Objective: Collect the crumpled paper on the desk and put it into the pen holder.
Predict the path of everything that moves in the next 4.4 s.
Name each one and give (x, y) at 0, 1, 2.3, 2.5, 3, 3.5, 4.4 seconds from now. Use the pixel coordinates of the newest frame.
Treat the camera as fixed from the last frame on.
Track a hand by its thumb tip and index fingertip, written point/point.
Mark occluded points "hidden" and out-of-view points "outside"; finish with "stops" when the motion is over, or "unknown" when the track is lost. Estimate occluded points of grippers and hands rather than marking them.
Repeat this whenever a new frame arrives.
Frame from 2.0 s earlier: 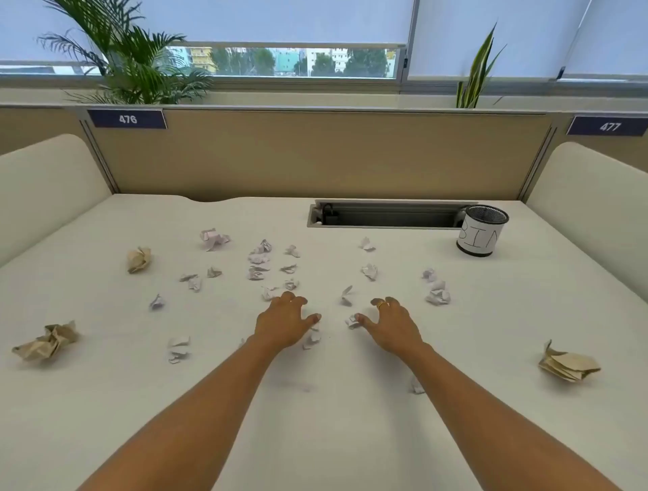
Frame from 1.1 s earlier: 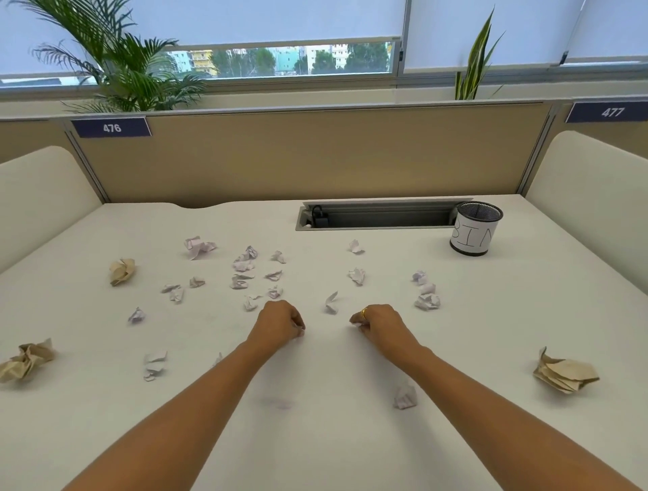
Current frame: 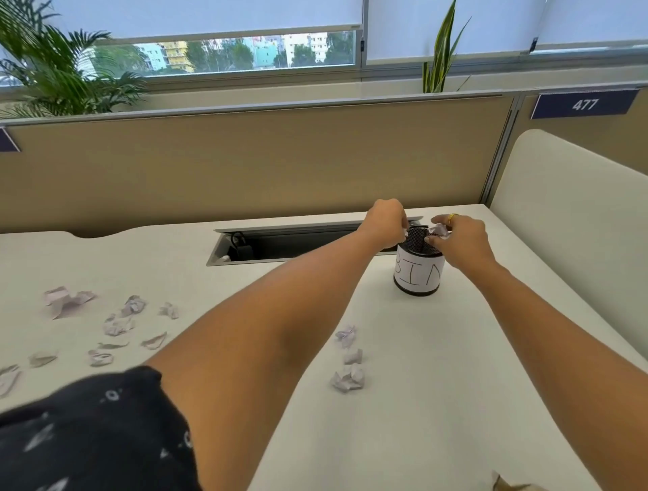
crumpled white paper wad: (348, 377) (348, 377) (352, 364) (372, 329) (418, 232) hidden hidden
crumpled lilac paper: (346, 335) (346, 335) (346, 335) (346, 335) (346, 335) (346, 335) (360, 335)
left hand: (399, 233)/(403, 228) (405, 232)/(430, 208) (304, 327)/(312, 311) (305, 328)/(312, 310) (307, 325)/(313, 310) (308, 325)/(315, 311) (355, 339)/(360, 318)
right hand: (426, 236)/(435, 220) (441, 238)/(439, 225) (347, 370)/(338, 361) (364, 334)/(356, 323) (414, 229)/(414, 220) (454, 259)/(451, 256) (417, 318)/(432, 309)

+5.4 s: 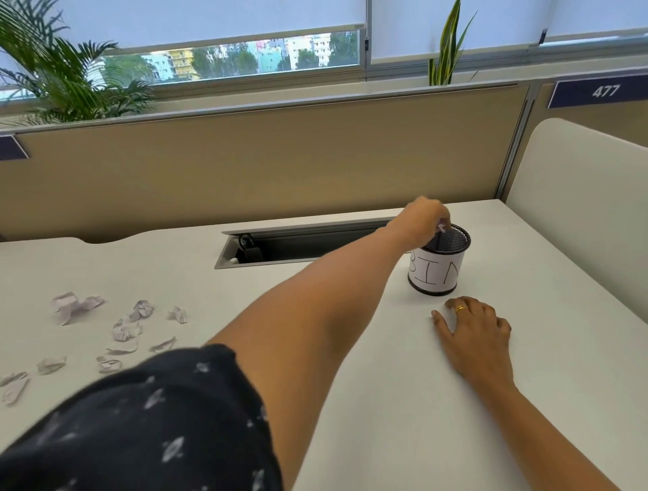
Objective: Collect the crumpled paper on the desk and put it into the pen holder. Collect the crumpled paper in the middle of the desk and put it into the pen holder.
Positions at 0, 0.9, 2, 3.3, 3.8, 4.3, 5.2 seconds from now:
folded white paper scrap: (226, 394) (226, 394) (216, 483) (414, 227) hidden hidden hidden
crumpled white paper: hidden hidden outside (441, 236) hidden hidden hidden
left hand: (426, 221)/(444, 224) (336, 275)/(340, 268) (200, 478)/(224, 460) (403, 229)/(410, 219) (419, 223)/(430, 205) (275, 316)/(280, 303) (177, 319)/(195, 310)
right hand: (439, 314)/(450, 306) (442, 315)/(454, 305) outside (448, 236)/(447, 230) (458, 213)/(453, 210) (349, 268)/(348, 262) (257, 309)/(245, 296)

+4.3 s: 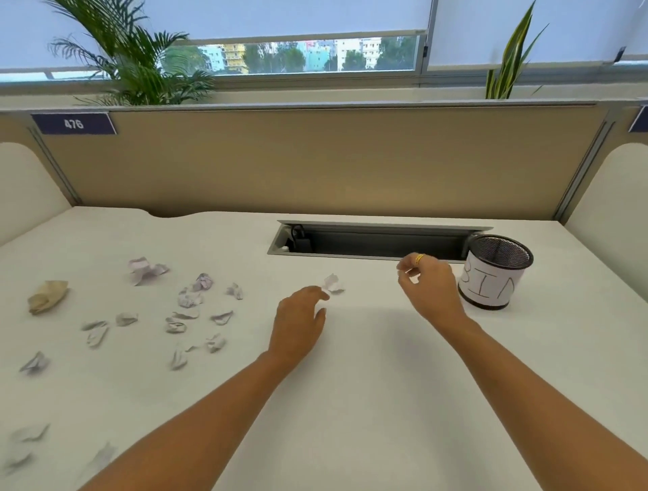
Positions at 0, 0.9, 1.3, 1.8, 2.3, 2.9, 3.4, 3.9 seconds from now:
small crumpled white paper: (332, 284) hidden hidden (439, 240) (501, 244) hidden hidden hidden
small crumpled white paper: (235, 291) (238, 298) (251, 293) (390, 238) (486, 240) hidden hidden hidden
left hand: (322, 307)/(326, 295) (229, 296)/(243, 290) (250, 294)/(252, 290) (384, 236)/(385, 234) (469, 239)/(478, 218) (340, 316)/(346, 300) (200, 371)/(180, 326) (183, 371)/(175, 306)
right hand: (399, 270)/(398, 264) (302, 298)/(291, 284) (308, 302)/(305, 298) (445, 235)/(443, 233) (504, 246)/(509, 229) (413, 275)/(411, 265) (234, 353)/(245, 316) (201, 357)/(205, 307)

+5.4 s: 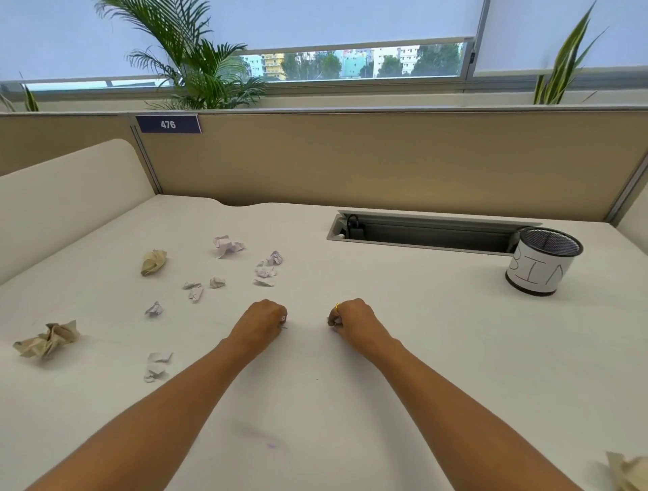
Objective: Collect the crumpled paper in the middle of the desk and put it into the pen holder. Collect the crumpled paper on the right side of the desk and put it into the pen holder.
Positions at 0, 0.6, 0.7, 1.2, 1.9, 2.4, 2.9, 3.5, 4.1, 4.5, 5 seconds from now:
bunch of white paper scraps: (283, 321) (349, 265) (391, 254) (533, 219) (549, 240) hidden hidden hidden hidden hidden hidden
bunch of white paper scraps: (335, 320) (434, 287) (459, 271) (578, 232) (566, 237) hidden hidden hidden hidden hidden hidden
tiny white paper scrap: hidden hidden hidden hidden hidden (515, 290) (519, 300) (561, 242) hidden hidden hidden
crumpled brown paper: (630, 473) (630, 473) (630, 473) (630, 473) (630, 473) (630, 473) (630, 473) (630, 473) (630, 473) (634, 489) (565, 402)
left hand: (273, 318)/(277, 322) (349, 271)/(350, 274) (390, 260)/(390, 263) (520, 217)/(522, 225) (546, 229)/(544, 227) (497, 239)/(505, 237) (520, 302)/(504, 284) (549, 242)/(555, 238) (529, 289)/(531, 269) (482, 325)/(473, 306) (480, 330)/(468, 310)
right hand: (343, 323)/(332, 323) (429, 288)/(423, 284) (452, 273)/(446, 268) (567, 234)/(566, 227) (560, 240)/(562, 230) (594, 264)/(579, 259) (563, 334)/(556, 328) (562, 334)/(554, 331) (560, 353)/(566, 366) (574, 478)/(596, 419) (558, 410)/(556, 399)

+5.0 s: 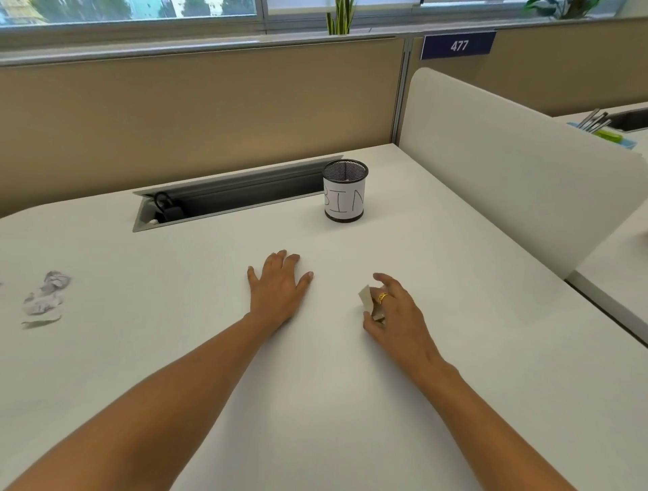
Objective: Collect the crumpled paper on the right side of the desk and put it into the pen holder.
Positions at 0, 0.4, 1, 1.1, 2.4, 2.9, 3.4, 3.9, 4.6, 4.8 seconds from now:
crumpled brown paper: (373, 303) (344, 214) (335, 163) (335, 169) (346, 176) stops
white paper scraps: hidden hidden hidden hidden outside outside outside outside outside (87, 376)
bunch of white and lilac paper: hidden hidden hidden hidden outside outside outside outside (99, 453) (181, 374)
left hand: (306, 271)/(295, 255) (259, 260)/(246, 246) (259, 257)/(246, 243) (259, 258)/(246, 243) (218, 319)/(216, 298) outside outside outside outside (87, 367)/(109, 356)
right hand: (369, 312)/(367, 303) (333, 227)/(336, 197) (321, 165)/(337, 152) (320, 170)/(335, 162) (224, 302)/(229, 284) (55, 438)/(84, 387) outside outside (81, 453)/(70, 452) (169, 372)/(160, 371)

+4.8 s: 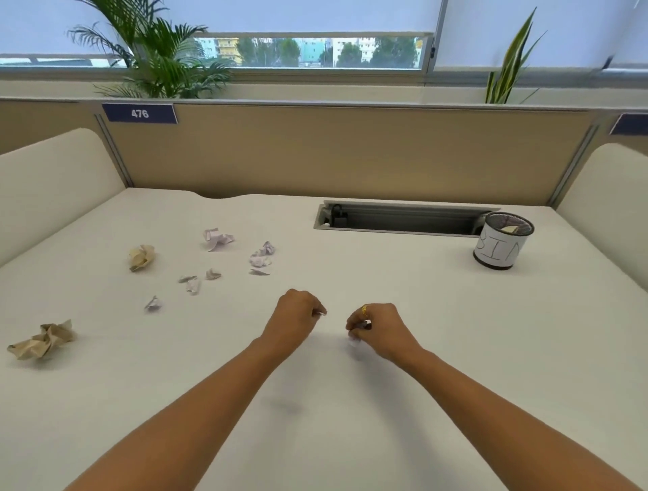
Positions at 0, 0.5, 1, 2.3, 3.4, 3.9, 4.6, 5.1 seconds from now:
white paper scraps: (319, 313) (463, 231) (518, 210) hidden hidden hidden hidden hidden
bunch of white and lilac paper: (356, 339) (509, 234) (523, 219) hidden hidden hidden hidden hidden
crumpled lilac paper: (266, 248) (266, 248) (266, 248) (266, 248) (269, 257) (315, 256) (390, 256) (525, 210)
crumpled white paper: (260, 261) (260, 261) (260, 261) (260, 261) (273, 269) (281, 278) (337, 257) (486, 216)
left hand: (314, 307)/(323, 306) (457, 231)/(455, 233) (512, 212)/(510, 209) (308, 274)/(313, 272) (273, 269)/(276, 261) (276, 271)/(274, 272) (339, 250)/(336, 263) (489, 210)/(484, 220)
right hand: (358, 333)/(351, 330) (514, 230)/(510, 225) (531, 208)/(525, 207) (381, 286)/(374, 287) (281, 259)/(266, 244) (308, 260)/(300, 265) (390, 254)/(382, 255) (528, 210)/(520, 207)

